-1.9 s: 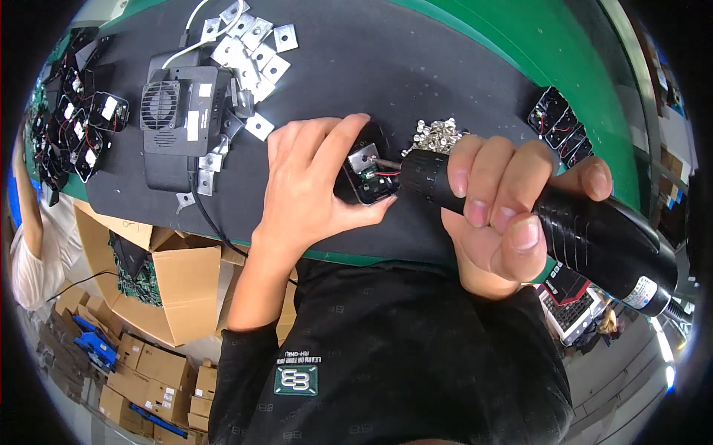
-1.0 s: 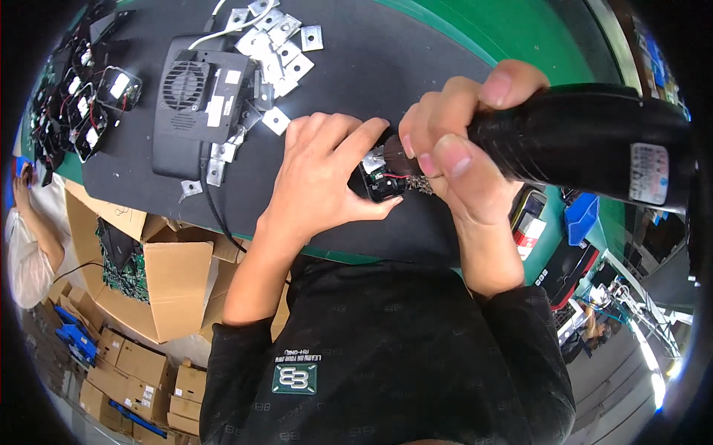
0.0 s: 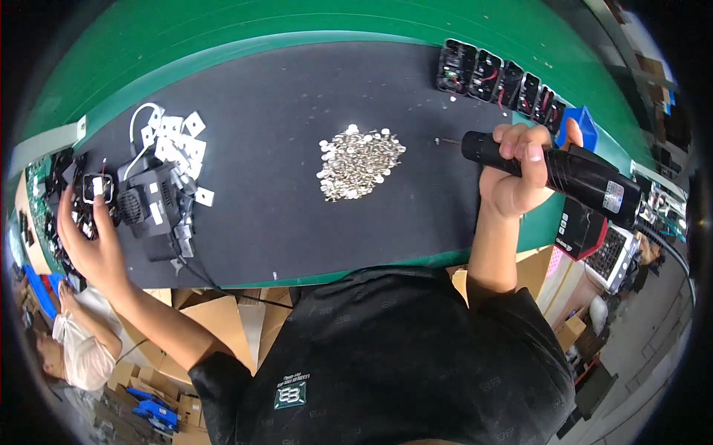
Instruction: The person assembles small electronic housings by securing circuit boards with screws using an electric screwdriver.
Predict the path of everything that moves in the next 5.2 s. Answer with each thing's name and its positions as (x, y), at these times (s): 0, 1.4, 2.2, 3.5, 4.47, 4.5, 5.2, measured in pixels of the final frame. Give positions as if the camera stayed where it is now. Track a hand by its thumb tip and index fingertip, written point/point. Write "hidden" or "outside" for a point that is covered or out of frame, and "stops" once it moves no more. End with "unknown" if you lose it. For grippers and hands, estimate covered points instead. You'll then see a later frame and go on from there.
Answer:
black electric screwdriver: (551, 169) (567, 224) (559, 233) (453, 260) (411, 248) (407, 248) (378, 228)
black plastic housing with circuit board: (455, 67) (455, 67) (420, 69) (273, 189) stops
square metal plate: (204, 197) (451, 70) (421, 60) (272, 184) stops
left hand: (99, 198)/(75, 187) (426, 80)/(424, 66) (405, 65)/(405, 38) (345, 246)/(331, 227) (338, 246)/(316, 227) (337, 245)/(314, 227) (329, 235)/(309, 218)
right hand: (534, 150)/(573, 118) (530, 256)/(582, 211) (515, 269)/(562, 222) (482, 333)/(570, 236) (448, 330)/(527, 203) (443, 330)/(519, 199) (419, 301)/(459, 138)

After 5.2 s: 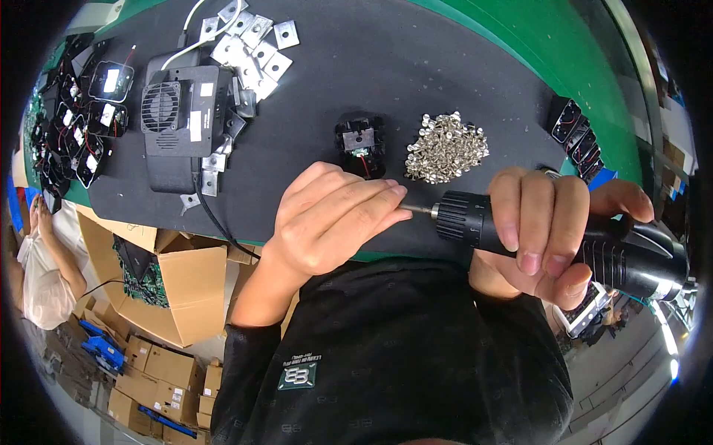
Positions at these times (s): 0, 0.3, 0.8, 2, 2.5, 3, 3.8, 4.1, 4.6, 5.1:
black electric screwdriver: (557, 239) (555, 224) (554, 212) (525, 179) (615, 233) (601, 201) (602, 204) (601, 213) (599, 252) (589, 271)
black plastic housing with circuit board: (360, 146) (360, 146) (357, 155) (364, 154) (128, 135) (128, 96) stops
square metal plate: (359, 139) (359, 139) (360, 140) (364, 141) (118, 128) hidden hidden hidden hidden hidden
square metal plate: hidden hidden hidden hidden hidden hidden hidden hidden (135, 192) (561, 121)
left hand: (403, 214)/(396, 191) (404, 215)/(406, 172) (365, 196)/(359, 99) (374, 180)/(376, 112) (178, 130)/(102, 98) (122, 186)/(98, 173) (189, 221)/(177, 208) (191, 215)/(176, 201) (133, 202)/(128, 204) (558, 123)/(565, 112)
right hand: (571, 305)/(651, 215) (581, 280)/(642, 198) (560, 259)/(654, 183) (442, 201)/(544, 151) (634, 266)/(680, 220) (598, 183)/(634, 161) (596, 185)/(637, 166) (606, 213)/(638, 180) (571, 260)/(614, 235) (554, 282)/(594, 260)

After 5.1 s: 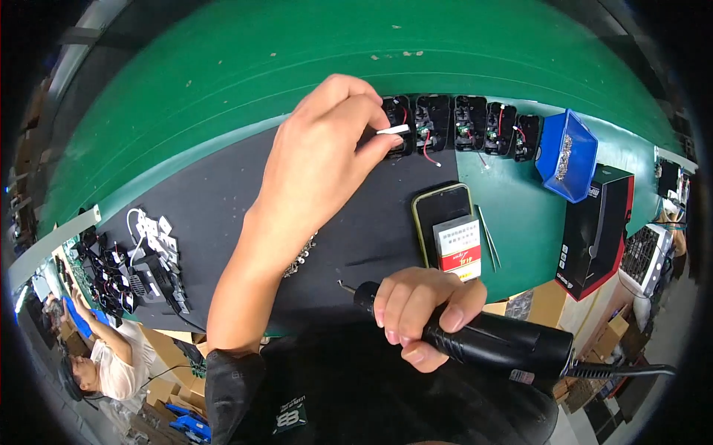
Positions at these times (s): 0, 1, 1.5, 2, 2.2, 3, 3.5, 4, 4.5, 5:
black electric screwdriver: (468, 332) (423, 306) (287, 363) (260, 360) (248, 357) (182, 330) (176, 317) (182, 323) (332, 304) (386, 245)
black plastic housing with circuit board: (396, 125) (225, 259) (230, 258) (230, 258) (230, 258) (240, 264) (244, 265) (242, 261) (124, 314) (138, 299)
square metal plate: (392, 130) (222, 253) (224, 256) (224, 256) (224, 256) (231, 260) (232, 260) hidden hidden hidden
left hand: (380, 140)/(372, 124) (217, 254)/(207, 237) (288, 319)/(258, 290) (276, 308)/(267, 294) (276, 309)/(269, 292) (259, 277)/(217, 240) (258, 277)/(225, 241) (256, 276)/(222, 242) (138, 303)/(112, 311) (146, 310)/(123, 313)
right hand: (395, 354)/(447, 324) (412, 339)/(460, 277) (307, 423)/(267, 400) (269, 422)/(219, 395) (259, 416)/(206, 382) (201, 349)/(151, 327) (195, 330)/(155, 314) (202, 326)/(164, 314) (319, 310)/(342, 239) (344, 235)/(414, 136)

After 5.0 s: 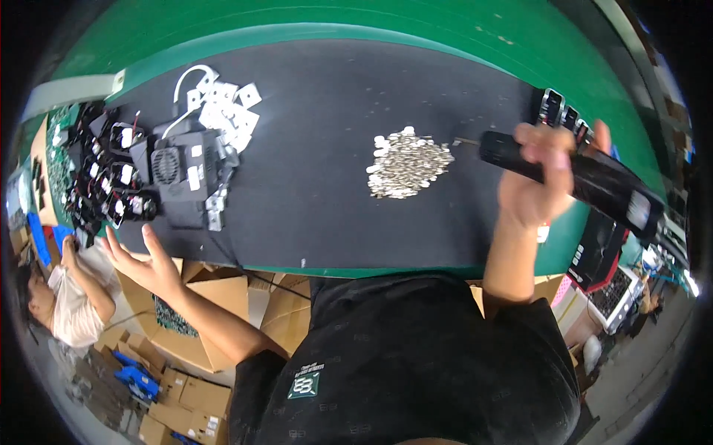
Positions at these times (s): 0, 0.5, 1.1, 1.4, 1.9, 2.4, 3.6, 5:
black electric screwdriver: (574, 176) (579, 225) (580, 263) (581, 259) (580, 253) (565, 229) (509, 254) (427, 195)
black plastic housing with circuit board: (548, 108) (548, 108) (548, 108) (548, 108) (539, 96) (308, 186) (308, 183) (337, 188)
square metal plate: hidden hidden (446, 96) (557, 115) (543, 91) (305, 188) (307, 181) (335, 176)
left hand: (145, 223)/(111, 223) (246, 124)/(254, 87) (430, 101)/(429, 84) (546, 117)/(546, 105) (532, 91)/(528, 79) (303, 195)/(292, 189) (388, 229)/(368, 211) (356, 207)/(337, 150)
right hand: (557, 158)/(603, 122) (579, 236)/(626, 190) (528, 276)/(586, 243) (531, 270)/(585, 238) (536, 273)/(586, 236) (562, 251)/(598, 202) (529, 321)/(616, 227) (393, 223)/(478, 125)

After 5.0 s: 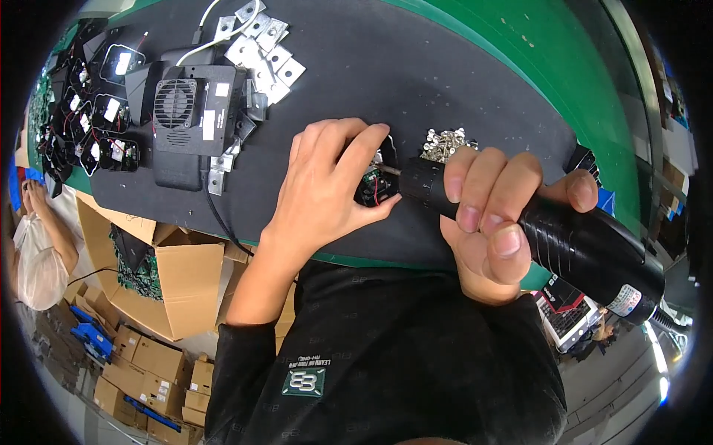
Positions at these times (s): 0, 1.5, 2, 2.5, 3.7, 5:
black electric screwdriver: (535, 225) (532, 206) (531, 211) (535, 200) (537, 205) (531, 208)
right hand: (482, 238)/(597, 185) (593, 299)/(590, 174) (592, 308)/(627, 172) (608, 281)/(614, 179) (610, 304)/(614, 167) (603, 302)/(572, 213)

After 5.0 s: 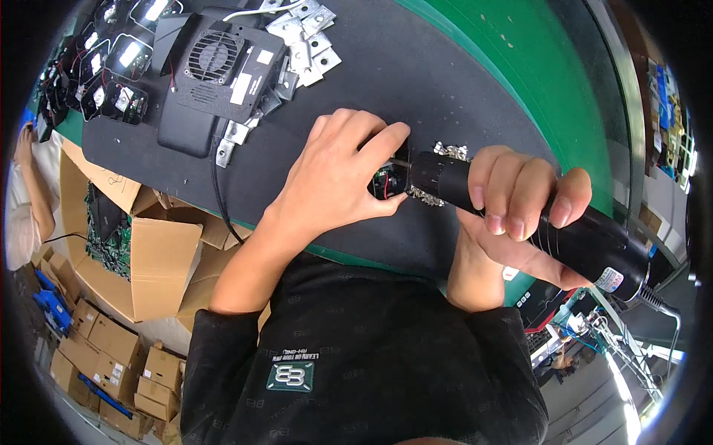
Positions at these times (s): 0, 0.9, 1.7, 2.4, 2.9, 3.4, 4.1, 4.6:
black electric screwdriver: (533, 217) (572, 304) (569, 266) (570, 253) (570, 251) (560, 295) (543, 326) (547, 326)
black plastic housing with circuit board: (388, 168) (361, 194) (124, 131) (124, 131) (124, 131) (124, 131) hidden hidden
square metal plate: hidden hidden hidden hidden (313, 132) (304, 174) (562, 196) (559, 190)
left hand: (393, 193)/(405, 132) (366, 210)/(362, 134) (104, 144)/(72, 134) (304, 161)/(312, 122) (298, 157)/(317, 129) (295, 178)/(310, 161) (558, 193)/(564, 187) (558, 185)/(560, 180)
right hand: (587, 302)/(568, 221) (585, 385)/(625, 329) (568, 268)/(600, 249) (575, 260)/(605, 237) (578, 255)/(602, 230) (548, 315)/(574, 294) (529, 334)/(548, 323) (534, 341)/(553, 328)

